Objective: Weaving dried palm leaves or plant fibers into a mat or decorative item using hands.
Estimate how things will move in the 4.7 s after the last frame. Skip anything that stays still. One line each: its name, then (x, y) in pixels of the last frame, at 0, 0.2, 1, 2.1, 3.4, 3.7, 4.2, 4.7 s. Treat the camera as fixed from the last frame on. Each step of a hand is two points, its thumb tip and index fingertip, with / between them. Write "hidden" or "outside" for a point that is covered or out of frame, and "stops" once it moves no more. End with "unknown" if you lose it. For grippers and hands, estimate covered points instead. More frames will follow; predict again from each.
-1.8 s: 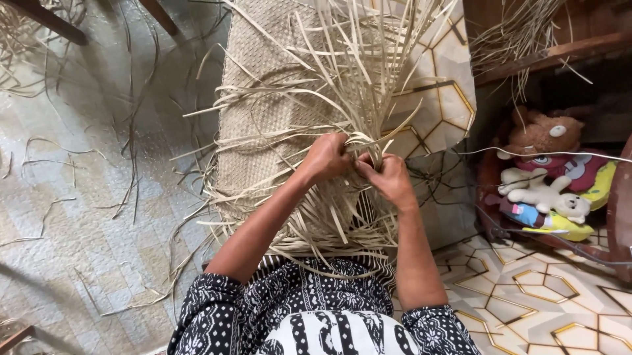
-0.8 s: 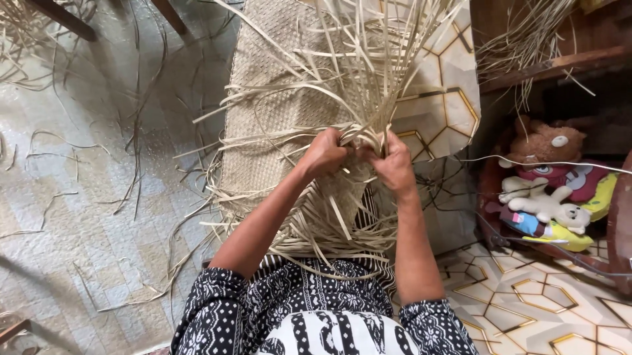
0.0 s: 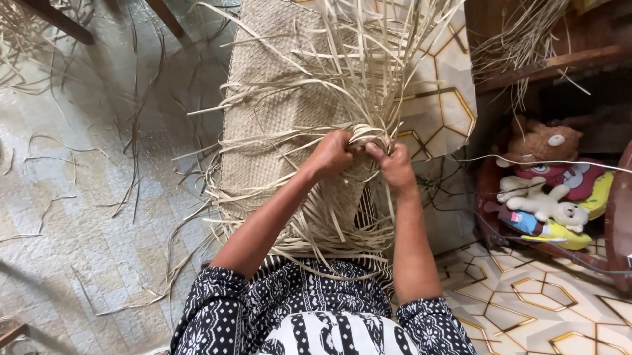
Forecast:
left hand: (352, 160)/(356, 158) (352, 159)/(354, 157) (353, 154)/(354, 153) (342, 148)/(348, 149) (334, 75)/(334, 80) outside (352, 162)/(359, 149) (369, 201)/(372, 183)
right hand: (362, 145)/(362, 152) (356, 147)/(362, 149) (357, 152)/(365, 143) (461, 163)/(480, 152) (358, 196)/(369, 164) (358, 196)/(369, 163) (365, 206)/(370, 177) (365, 141)/(352, 138)

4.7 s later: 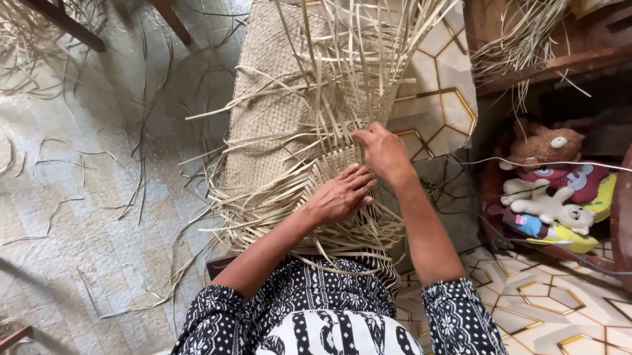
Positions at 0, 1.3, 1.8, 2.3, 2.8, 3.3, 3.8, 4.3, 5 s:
partly woven palm-leaf mat with loose strips: (314, 128) (310, 132) (301, 128) (307, 128) stops
left hand: (372, 199)/(375, 182) (282, 170)/(280, 182) (302, 152)/(297, 139) (324, 162)/(328, 161) (323, 163)/(330, 163) (332, 161)/(334, 164) (335, 163)/(336, 163) (328, 161)/(334, 157) (338, 159)/(339, 159)
right hand: (368, 140)/(355, 137) (358, 144)/(353, 134) (340, 141)/(337, 132) (324, 143)/(322, 137) (335, 163)/(331, 164) (340, 162)/(334, 151) (338, 132)/(333, 135) (335, 148)/(337, 148) (346, 156)/(347, 162)

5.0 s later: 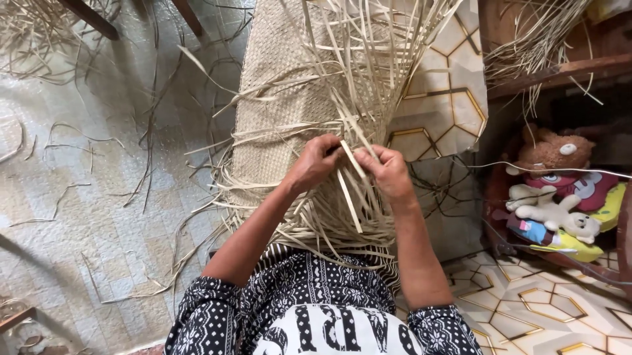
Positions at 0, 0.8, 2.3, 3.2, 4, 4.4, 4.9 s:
left hand: (346, 156)/(346, 156) (346, 156)/(347, 158) (353, 150)/(356, 151) (347, 150)/(353, 149) (360, 148)/(360, 148) (358, 147)/(356, 150) (358, 147)/(364, 148)
right hand: (354, 153)/(354, 159) (364, 156)/(359, 149) (360, 159)/(363, 163) (357, 155)/(362, 158) (362, 137)/(367, 129) (357, 153)/(364, 153) (364, 148)/(371, 159)

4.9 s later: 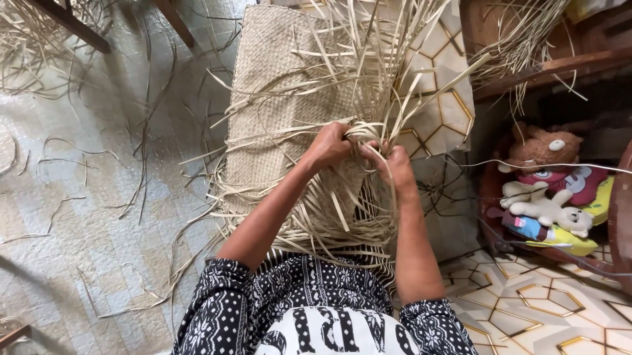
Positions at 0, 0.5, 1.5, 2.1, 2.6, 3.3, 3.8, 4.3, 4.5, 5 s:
left hand: (353, 149)/(359, 150) (357, 151)/(361, 150) (354, 147)/(356, 146) (357, 146)/(355, 145) (355, 147)/(358, 147) (362, 145)/(359, 142) (351, 109)/(354, 108) outside (319, 90)/(322, 77) (374, 198)/(371, 183)
right hand: (359, 150)/(366, 161) (358, 135)/(367, 141) (365, 150)/(376, 169) (358, 133)/(362, 121) (366, 134)/(370, 126) (359, 199)/(363, 161) (369, 184)/(370, 173) (366, 194)/(371, 184) (368, 192)/(370, 185) (424, 263)/(432, 249)

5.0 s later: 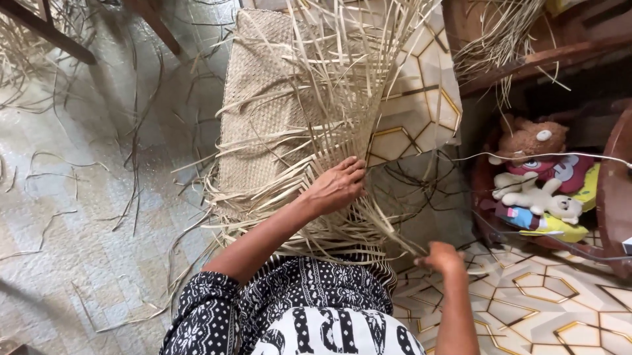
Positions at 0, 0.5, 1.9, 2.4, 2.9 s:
left hand: (365, 196)/(361, 181) (364, 196)/(363, 189) (344, 145)/(348, 130) (302, 100)/(313, 102) unknown
right hand: (420, 256)/(427, 242) (357, 140)/(348, 132) (353, 143)/(354, 137) (351, 141)/(352, 140) (349, 142)/(345, 126)

